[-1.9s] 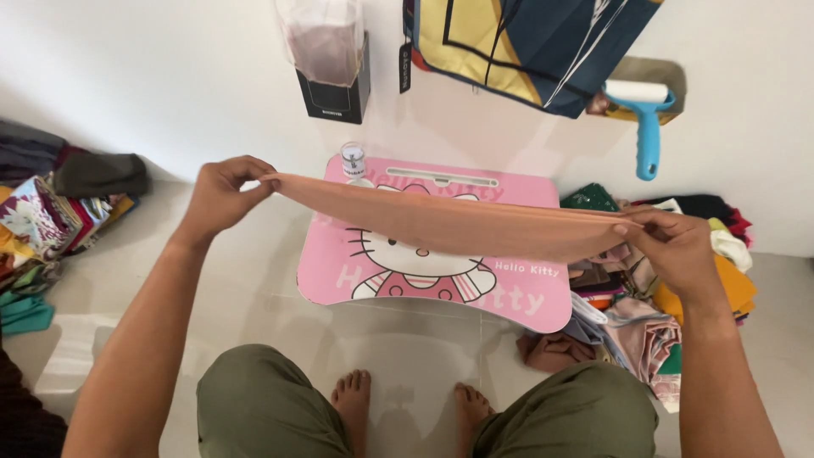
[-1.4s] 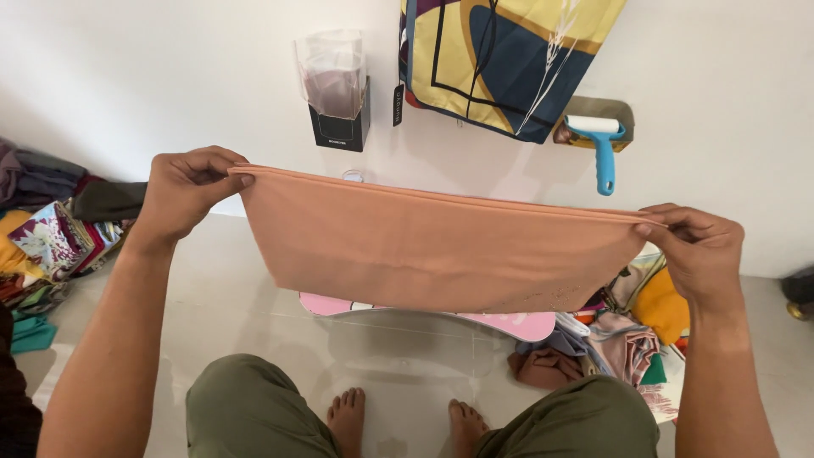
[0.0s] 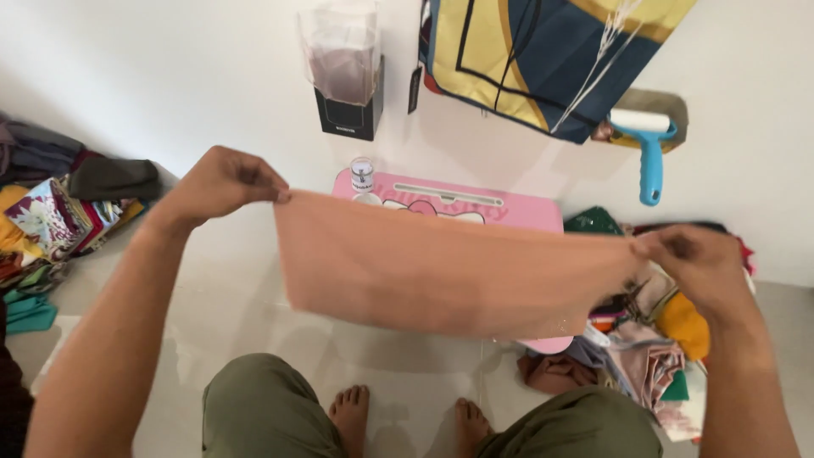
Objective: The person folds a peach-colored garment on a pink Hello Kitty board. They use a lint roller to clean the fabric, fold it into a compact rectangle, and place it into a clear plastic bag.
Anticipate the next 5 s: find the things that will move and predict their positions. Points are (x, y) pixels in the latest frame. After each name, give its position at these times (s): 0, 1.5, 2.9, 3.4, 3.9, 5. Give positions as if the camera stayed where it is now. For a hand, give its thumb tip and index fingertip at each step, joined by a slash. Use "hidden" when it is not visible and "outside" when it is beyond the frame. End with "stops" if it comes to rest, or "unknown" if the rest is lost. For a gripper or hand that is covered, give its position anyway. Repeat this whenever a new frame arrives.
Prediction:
blue lint roller: (649, 145) (649, 145) (671, 133) (765, 98) (557, 303) (366, 249)
left hand: (285, 195)/(284, 195) (397, 257)/(392, 228) (343, 263)/(331, 236) (342, 277)/(330, 245) (338, 306)/(340, 276) (410, 359)/(429, 309)
right hand: (635, 242)/(643, 244) (518, 258)/(523, 237) (650, 143)/(691, 138) (733, 130)/(759, 121) (570, 311)/(569, 297) (377, 258)/(372, 244)

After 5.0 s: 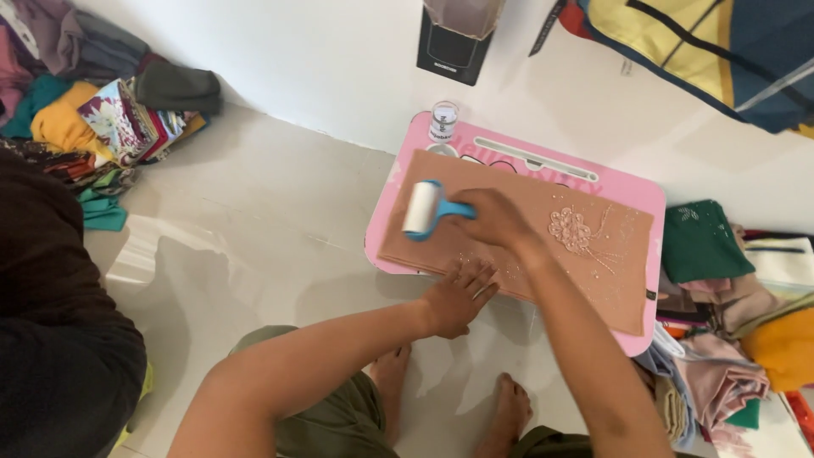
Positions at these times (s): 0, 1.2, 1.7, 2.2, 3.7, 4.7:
blue lint roller: (440, 209) (503, 187) (434, 164) (419, 205) (538, 195) (632, 264)
left hand: (467, 331)/(495, 284) (468, 308)/(490, 276) (468, 322)/(498, 282) (464, 309)/(487, 290) (489, 318)/(490, 305) (508, 328)/(537, 309)
right hand: (451, 220)/(447, 204) (513, 199)/(511, 184) (441, 173)/(440, 160) (428, 216)/(425, 202) (540, 208)/(548, 196) (635, 282)/(646, 270)

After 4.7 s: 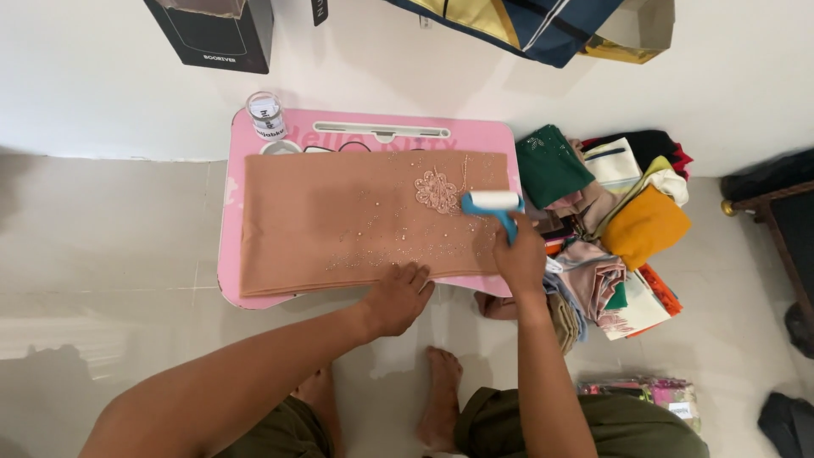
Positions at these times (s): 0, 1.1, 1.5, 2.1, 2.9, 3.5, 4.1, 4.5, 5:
blue lint roller: (499, 211) (435, 250) (260, 279) (433, 269) (663, 25) (627, 68) stops
left hand: (408, 312)/(429, 284) (305, 283)/(295, 265) (230, 223)/(222, 211) (277, 262)/(273, 258) (274, 239)/(262, 236) (271, 243)/(255, 245) (263, 179)/(259, 157) (260, 175)/(252, 168) (209, 173)/(209, 161)
right hand: (504, 229)/(510, 214) (452, 254)/(445, 235) (279, 282)/(264, 269) (450, 278)/(442, 258) (643, 49)/(663, 34) (674, 141)/(657, 133) (486, 169)/(481, 140) (488, 169)/(487, 162) (543, 173)/(534, 162)

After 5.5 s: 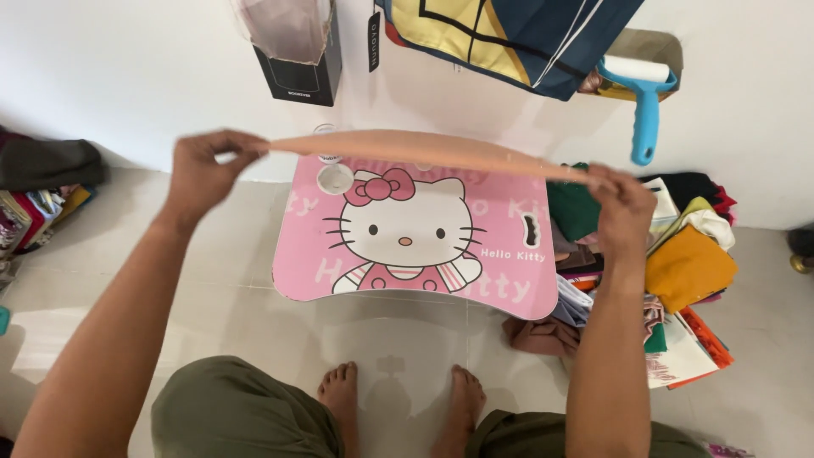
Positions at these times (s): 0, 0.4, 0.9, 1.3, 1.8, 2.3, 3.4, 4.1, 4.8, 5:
peach embroidered garment: (426, 151) (411, 236) (413, 242) (416, 244) (422, 247) (423, 244) (415, 240) (418, 245) stops
left hand: (265, 154)/(264, 142) (274, 282)/(283, 275) (296, 239)/(289, 232) (341, 230)/(334, 199) (316, 197)/(312, 186) (315, 193)/(316, 185) (315, 244)/(317, 243) (296, 216)/(297, 211) (305, 191)/(303, 187) (309, 187)/(306, 182)
right hand: (589, 181)/(597, 170) (532, 295)/(522, 286) (535, 260)/(534, 245) (498, 239)/(508, 213) (520, 217)/(524, 199) (531, 210)/(531, 206) (502, 238)/(495, 228) (547, 274)/(539, 274) (536, 207)/(540, 213) (534, 205)/(536, 206)

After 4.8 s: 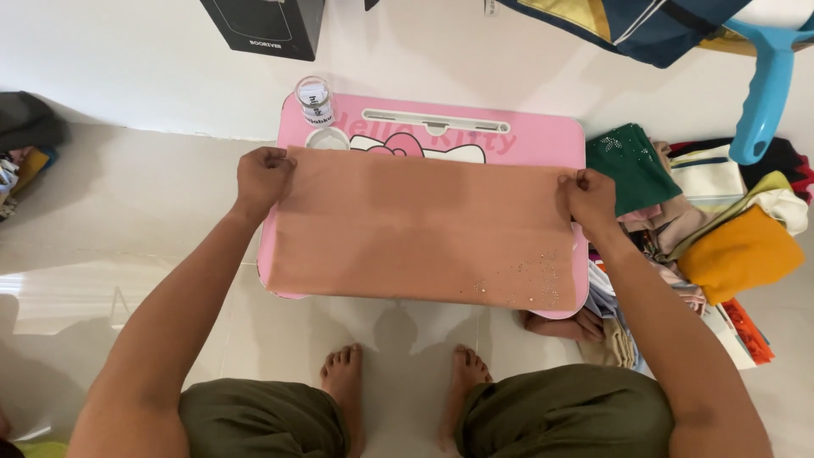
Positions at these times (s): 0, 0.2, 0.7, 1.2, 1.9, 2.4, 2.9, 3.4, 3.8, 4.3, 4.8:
blue lint roller: (775, 59) (775, 59) (775, 59) (775, 59) outside (714, 339) (545, 203) (482, 278) (463, 219) (384, 199) (334, 253)
left hand: (288, 162)/(286, 156) (292, 158)/(288, 150) (291, 163)/(291, 135) (291, 144)/(285, 130) (440, 279)/(459, 266) (501, 352)/(516, 305) (497, 344)/(520, 310) (472, 325)/(489, 300) (451, 336)/(479, 313) (385, 337)/(425, 313) (345, 347)/(397, 316)
right hand: (565, 178)/(570, 186) (563, 177)/(565, 178) (559, 187)/(556, 159) (575, 173)/(583, 153) (736, 65)/(745, 78) (641, 288)/(677, 266) (542, 202)/(551, 186) (492, 279)/(498, 256) (478, 218)/(485, 196) (405, 203)/(414, 187) (365, 267)/(374, 237)

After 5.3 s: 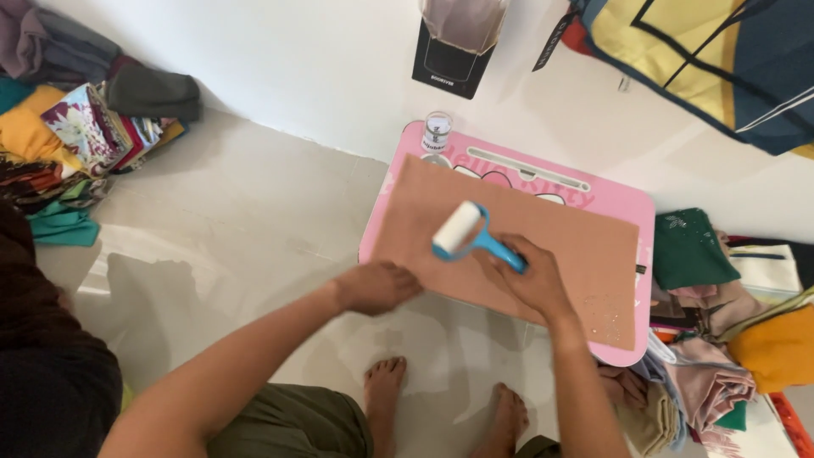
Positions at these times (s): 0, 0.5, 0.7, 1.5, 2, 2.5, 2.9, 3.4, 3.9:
blue lint roller: (477, 238) (399, 234) (444, 229) (468, 222) (515, 221) (529, 190) (734, 251) outside outside
left hand: (394, 303)/(415, 288) (363, 235)/(376, 229) (385, 271)/(395, 254) (392, 268)/(396, 249) (396, 254)/(392, 242) (406, 249)/(394, 222) (409, 245)/(386, 242) (411, 248)/(385, 247) (405, 243)/(386, 245)
right hand: (495, 262)/(496, 237) (411, 254)/(409, 229) (449, 258)/(454, 230) (471, 244)/(480, 223) (514, 245)/(527, 226) (522, 204)/(524, 204) (719, 258)/(716, 265) outside outside

